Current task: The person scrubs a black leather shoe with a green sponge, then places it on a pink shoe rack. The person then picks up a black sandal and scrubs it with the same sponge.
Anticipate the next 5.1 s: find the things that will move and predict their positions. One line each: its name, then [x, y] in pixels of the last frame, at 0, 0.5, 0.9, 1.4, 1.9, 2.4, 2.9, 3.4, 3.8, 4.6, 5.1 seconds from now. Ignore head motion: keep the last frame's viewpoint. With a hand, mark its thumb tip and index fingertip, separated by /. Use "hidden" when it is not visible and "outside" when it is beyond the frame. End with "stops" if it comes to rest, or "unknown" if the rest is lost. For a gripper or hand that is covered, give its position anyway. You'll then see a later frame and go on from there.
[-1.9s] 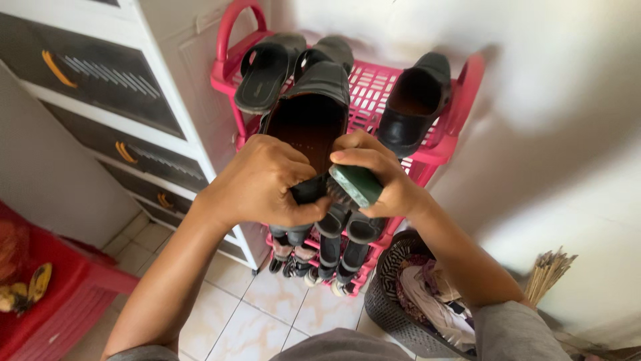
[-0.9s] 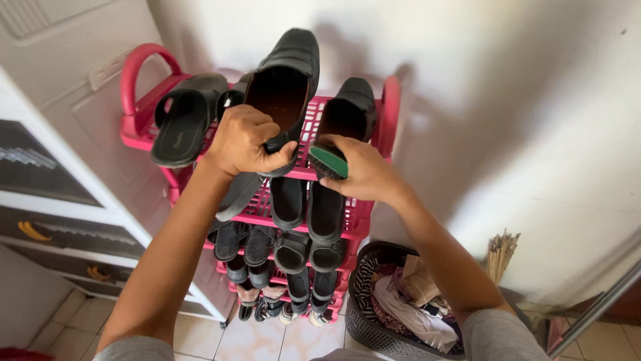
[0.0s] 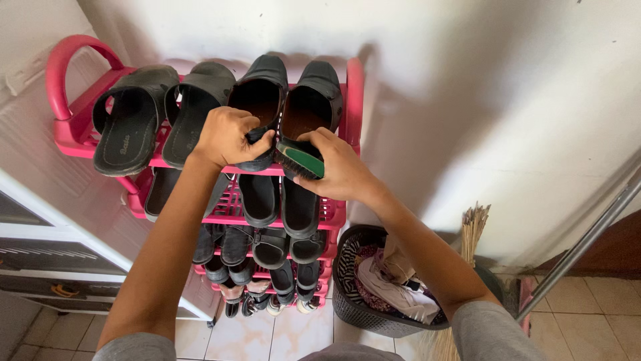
black leather shoe: [257, 105] [220, 175] stops
black leather shoe: [311, 108] [295, 118] [250, 140] [223, 233] outside outside outside outside outside outside outside
green shoe brush: [299, 160] [289, 189] [243, 277] outside outside outside outside outside outside outside outside
left hand: [273, 134]/[246, 136] [232, 126]/[230, 126] [235, 220]/[227, 207] [178, 339]/[222, 269] outside outside outside outside outside outside outside
right hand: [297, 180]/[299, 143] [283, 204]/[287, 163] [253, 291]/[236, 249] outside outside outside outside outside outside outside outside

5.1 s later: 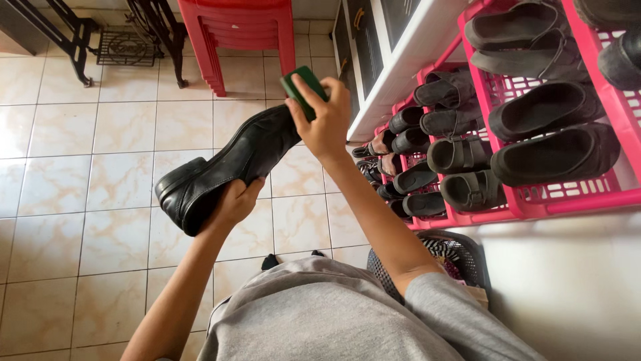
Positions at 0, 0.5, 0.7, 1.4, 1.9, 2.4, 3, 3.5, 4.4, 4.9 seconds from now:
black leather shoe: [233, 165] [236, 168] [246, 164] [254, 165] [251, 172] [242, 156] [241, 162] [242, 174] [229, 187] [230, 186]
green shoe brush: [304, 91] [303, 90] [323, 90] [303, 88] [280, 106] [256, 181] [275, 126] [256, 146] [258, 143] [280, 164]
left hand: [263, 178]/[253, 196] [255, 183]/[255, 198] [256, 183]/[259, 191] [225, 172]/[243, 156] [208, 154]/[238, 151] [187, 157]/[227, 144] [177, 154]/[234, 144] [222, 161]/[247, 151] [257, 205]/[255, 195] [248, 209]/[237, 212]
right hand: [286, 98]/[295, 74] [288, 102]/[298, 77] [313, 95]/[324, 73] [286, 102]/[297, 75] [264, 121]/[271, 91] [249, 200]/[250, 172] [265, 144]/[270, 114] [251, 166]/[244, 141] [248, 162]/[242, 137] [281, 202]/[265, 156]

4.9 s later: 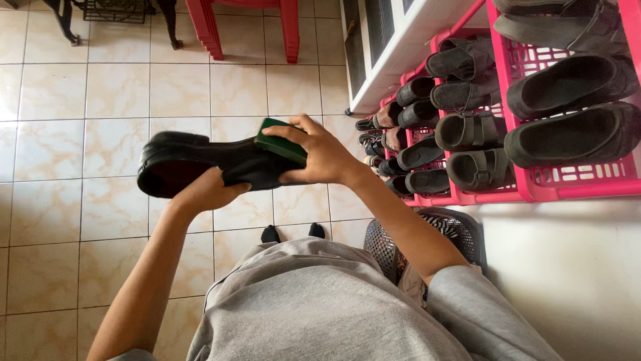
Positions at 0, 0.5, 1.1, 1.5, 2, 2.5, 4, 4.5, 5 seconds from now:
black leather shoe: [228, 163] [232, 140] [245, 152] [238, 147] [239, 139] [230, 136] [239, 136] [221, 132] [206, 138]
green shoe brush: [282, 141] [290, 148] [228, 107] [248, 142] [255, 134] [255, 146] [265, 138] [231, 139] [218, 143]
left hand: [248, 188]/[237, 190] [220, 122]/[233, 127] [188, 142]/[220, 110] [177, 142]/[216, 114] [176, 139]/[219, 100] [202, 107]/[227, 121] [188, 114]/[230, 107] [168, 134]/[224, 133] [178, 142]/[206, 140]
right hand: [283, 183]/[266, 133] [288, 174]/[284, 135] [226, 132]/[217, 96] [249, 166]/[236, 132] [253, 179]/[245, 112] [254, 192]/[245, 135] [252, 166]/[251, 134] [230, 171]/[218, 133] [226, 178]/[209, 138]

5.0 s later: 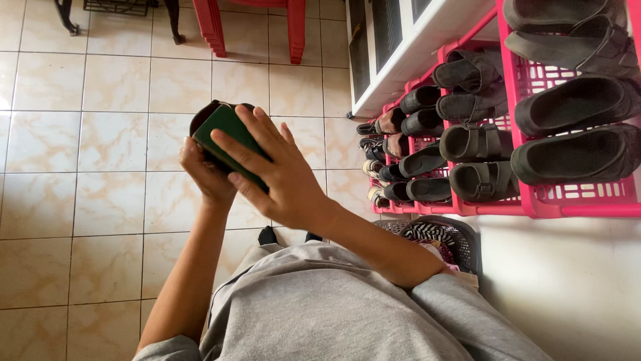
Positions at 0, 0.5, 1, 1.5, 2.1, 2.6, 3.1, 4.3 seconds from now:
black leather shoe: [215, 135] [243, 163] [244, 160] [250, 163] [258, 172] [266, 142] [257, 125] [253, 150]
green shoe brush: [230, 142] [259, 141] [261, 132] [277, 122] [286, 128] [302, 114] [260, 159] [278, 134]
left hand: [187, 139]/[215, 138] [232, 146]/[228, 163] [230, 154]/[220, 171] [234, 160]/[220, 176] [248, 181]/[230, 190] [280, 187]/[259, 191] [228, 137]/[252, 136] [191, 135]/[257, 133]
right hand: [236, 178]/[222, 137] [266, 167]/[250, 133] [272, 158]/[260, 121] [279, 134]/[277, 101] [280, 136]/[280, 107] [291, 143]/[303, 89] [256, 191]/[251, 153] [272, 161]/[265, 141]

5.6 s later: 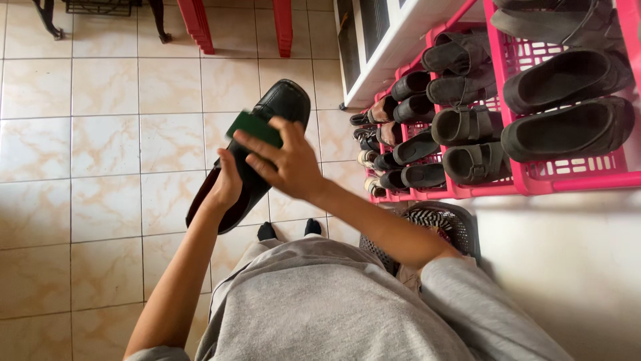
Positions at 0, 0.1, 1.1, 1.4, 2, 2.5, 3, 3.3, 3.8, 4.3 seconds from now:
black leather shoe: [248, 160] [249, 155] [260, 151] [253, 153] [261, 168] [272, 178] [250, 182] [272, 184] [247, 180] [260, 154]
green shoe brush: [254, 133] [257, 127] [309, 91] [269, 121] [247, 133] [237, 160] [317, 149] [235, 153] [315, 142] [274, 128]
left hand: [220, 153]/[248, 146] [215, 155]/[252, 142] [202, 156]/[211, 142] [255, 180]/[256, 135] [290, 199]/[279, 174] [293, 223]/[279, 180] [276, 224]/[268, 186] [285, 224]/[251, 207] [274, 217]/[270, 173] [256, 191]/[264, 152]
right hand: [250, 157]/[241, 133] [252, 155]/[243, 130] [295, 117]/[300, 92] [261, 149]/[254, 125] [246, 156]/[231, 138] [243, 182]/[223, 169] [320, 174]/[301, 156] [238, 175]/[218, 161] [310, 161]/[300, 142] [264, 154]/[258, 130]

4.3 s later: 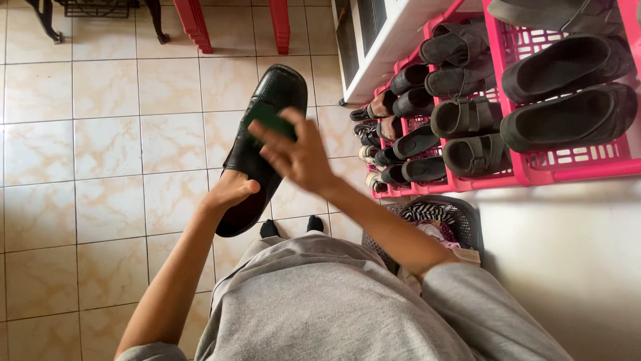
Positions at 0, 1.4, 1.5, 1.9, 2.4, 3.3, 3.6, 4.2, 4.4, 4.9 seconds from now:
black leather shoe: [258, 150] [228, 109] [235, 114] [259, 127] [263, 170] [245, 149] [260, 144] [249, 116] [249, 124] [269, 140]
green shoe brush: [270, 123] [289, 141] [292, 136] [299, 122] [277, 128] [265, 117] [259, 115] [273, 121] [272, 114] [296, 127]
left hand: [255, 187]/[262, 148] [204, 125]/[251, 106] [226, 129]/[261, 109] [299, 206]/[289, 190] [264, 186]/[252, 181] [239, 128]/[245, 154] [239, 131]/[262, 138] [216, 121]/[238, 116] [217, 130]/[238, 118] [232, 151]/[251, 130]
right hand: [262, 150]/[255, 126] [287, 170]/[293, 117] [293, 164]/[297, 114] [306, 148]/[302, 105] [278, 128]/[276, 109] [262, 137]/[256, 108] [258, 140]/[244, 114] [266, 149]/[266, 127] [264, 140]/[266, 119] [292, 148]/[294, 124]

